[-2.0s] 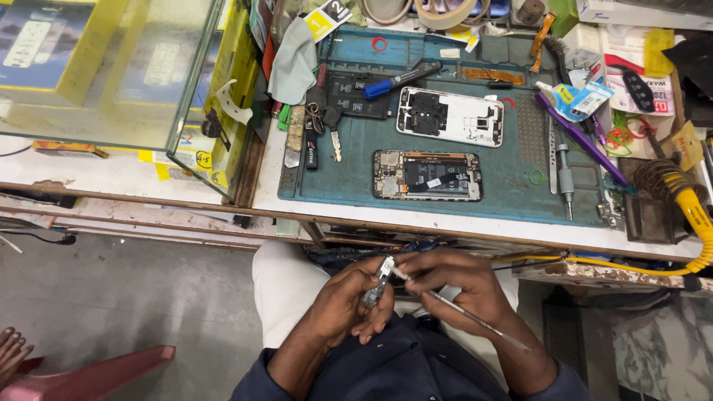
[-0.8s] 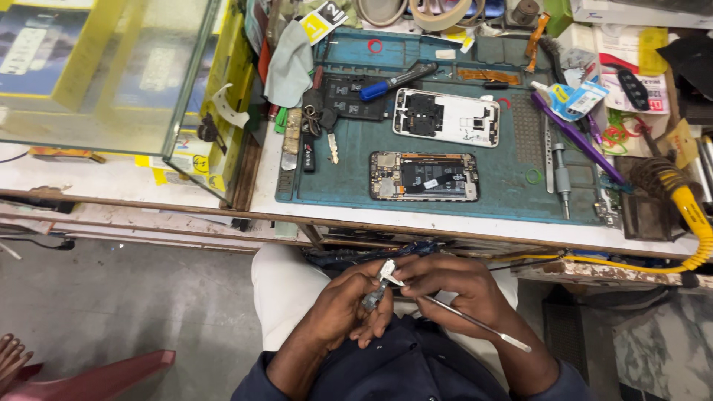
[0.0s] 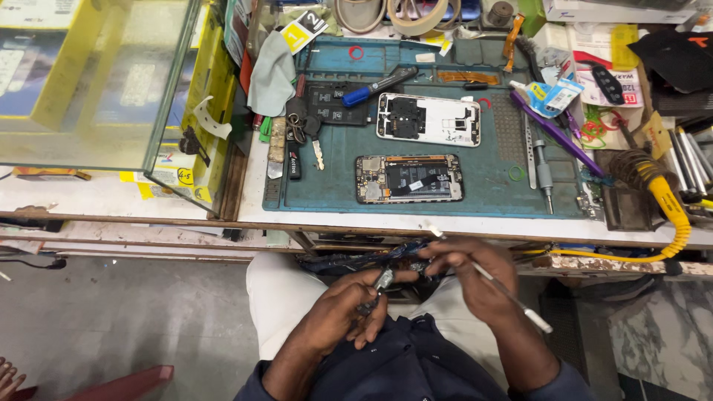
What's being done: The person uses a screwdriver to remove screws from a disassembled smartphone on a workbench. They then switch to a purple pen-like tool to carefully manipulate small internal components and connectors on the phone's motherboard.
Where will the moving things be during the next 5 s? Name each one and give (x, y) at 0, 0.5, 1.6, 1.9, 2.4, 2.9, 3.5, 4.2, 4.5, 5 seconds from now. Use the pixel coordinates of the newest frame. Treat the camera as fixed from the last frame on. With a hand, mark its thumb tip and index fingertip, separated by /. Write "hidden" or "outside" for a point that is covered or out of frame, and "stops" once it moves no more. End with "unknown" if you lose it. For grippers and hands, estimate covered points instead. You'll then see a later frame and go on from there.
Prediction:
small black phone speaker module: (379, 287) (400, 298) (421, 272) (429, 265) (439, 256) (481, 184) (468, 169) (465, 173) stops
thin metal spudger: (490, 278) (465, 328) (507, 351) (530, 323) (531, 287) (631, 194) (566, 126) (562, 120) (574, 114) (604, 132)
left hand: (371, 290)/(412, 277) (381, 311)/(407, 311) (405, 266)/(420, 243) (422, 267)/(424, 208) (432, 260)/(437, 178) (444, 205)/(449, 156) (458, 200)/(454, 135) (463, 195)/(461, 154) (462, 192)/(460, 156) (466, 194)/(464, 162)
right hand: (452, 255)/(436, 246) (413, 297)/(409, 283) (431, 311)/(442, 289) (433, 307)/(451, 276) (439, 292)/(453, 257) (481, 216)/(508, 187) (474, 201)/(487, 170) (473, 197)/(484, 167) (472, 191)/(482, 169) (477, 189)/(496, 168)

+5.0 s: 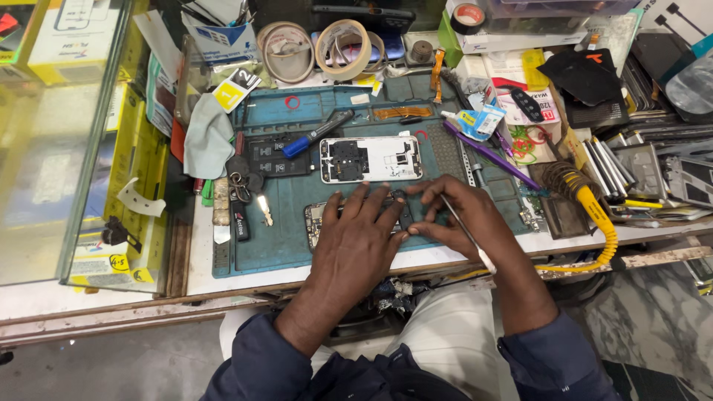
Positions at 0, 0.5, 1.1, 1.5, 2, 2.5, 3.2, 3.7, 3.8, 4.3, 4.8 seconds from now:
thin metal spudger: (463, 228) (458, 237) (505, 199) (513, 189) (451, 170) (445, 159) stops
grey precision screwdriver: (480, 180) (480, 180) (480, 180) (480, 180) (480, 179) (480, 177) (453, 112) (410, 138) (409, 137) (412, 138) (441, 153)
right hand: (414, 230)/(428, 206) (415, 229)/(428, 218) (494, 187)/(484, 169) (500, 185)/(501, 217) (442, 184)/(460, 168) (477, 196)/(487, 170) (443, 122)/(462, 98) (399, 151)/(422, 101) (398, 151)/(420, 102) (399, 152)/(422, 103) (424, 163)/(463, 116)

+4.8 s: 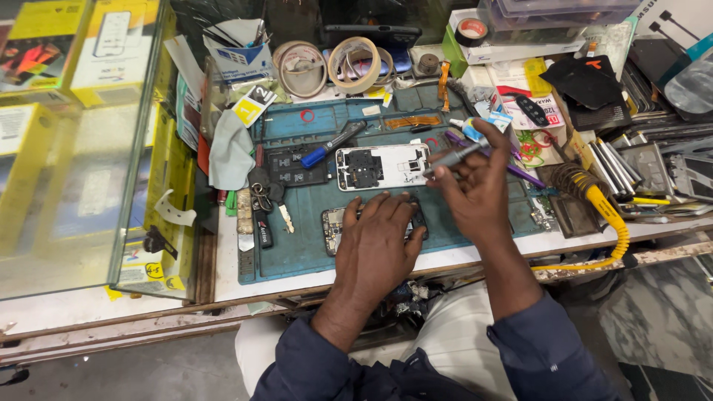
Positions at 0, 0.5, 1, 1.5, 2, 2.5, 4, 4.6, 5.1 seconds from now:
grey precision screwdriver: (455, 158) (461, 192) (453, 195) (453, 197) stops
right hand: (439, 168)/(476, 122) (451, 212)/(477, 163) (447, 221)/(469, 177) stops

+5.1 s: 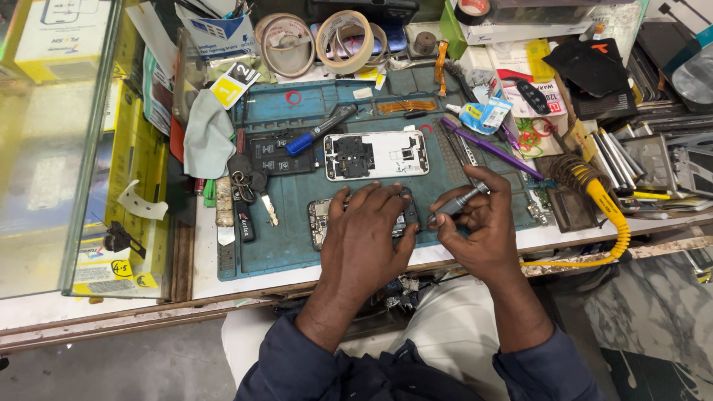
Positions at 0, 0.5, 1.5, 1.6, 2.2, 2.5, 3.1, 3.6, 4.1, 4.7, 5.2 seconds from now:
grey precision screwdriver: (456, 204) (456, 204) (452, 208) (451, 210) (439, 217) (439, 215) (438, 217) (443, 211) (437, 219) (439, 219) (442, 213)
left hand: (411, 229)/(404, 198) (411, 228)/(404, 199) (412, 230)/(403, 200) (411, 230)/(404, 200) (408, 227)/(404, 199) (407, 229)/(402, 200) (408, 229)/(403, 199) (407, 231)/(402, 200) (408, 234)/(392, 162) (411, 232)/(407, 198) (411, 232)/(406, 197)
right hand: (439, 218)/(467, 168) (440, 218)/(468, 168) (433, 223)/(462, 173) (433, 224)/(460, 177) (437, 229)/(435, 189) (432, 224)/(437, 181) (436, 228)/(433, 187) (429, 223)/(439, 182) (432, 229)/(434, 189) (439, 229)/(440, 188) (434, 228)/(443, 184)

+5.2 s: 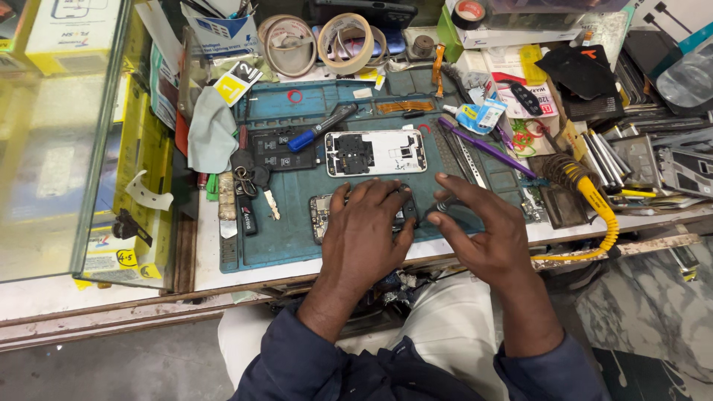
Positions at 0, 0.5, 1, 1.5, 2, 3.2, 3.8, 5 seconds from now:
grey precision screwdriver: (440, 205) (437, 209) (440, 208) (444, 205) (439, 209) (437, 211) (444, 208) (472, 197)
left hand: (409, 225)/(405, 191) (409, 225)/(406, 192) (407, 224)/(404, 192) (408, 224)/(404, 191) (408, 226)/(404, 193) (409, 226)/(405, 193) (411, 227)/(405, 188) (412, 244)/(406, 209)
right hand: (432, 219)/(442, 176) (431, 220)/(436, 183) (435, 217)/(443, 174) (436, 215)/(446, 173) (426, 218)/(439, 174) (431, 219)/(437, 179) (435, 219)/(456, 169) (457, 204)/(502, 158)

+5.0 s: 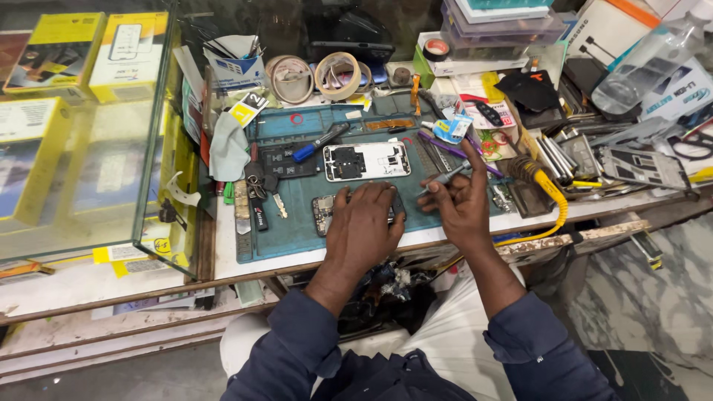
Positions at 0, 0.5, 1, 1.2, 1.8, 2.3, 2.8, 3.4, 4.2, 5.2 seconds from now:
grey precision screwdriver: (446, 178) (442, 130) (424, 133) (421, 135) (420, 138) (411, 161) (408, 162) stops
left hand: (400, 217)/(393, 189) (401, 214)/(394, 187) (401, 208)/(392, 179) (402, 210)/(393, 181) (400, 210)/(393, 181) (391, 200)/(380, 187) (385, 199)/(379, 189) (382, 196)/(380, 189) stops
right hand: (434, 184)/(465, 145) (429, 138)/(460, 103) (411, 140)/(433, 106) (407, 142)/(427, 108) (409, 143)/(431, 109) (407, 166)/(417, 126) (402, 171)/(410, 128) stops

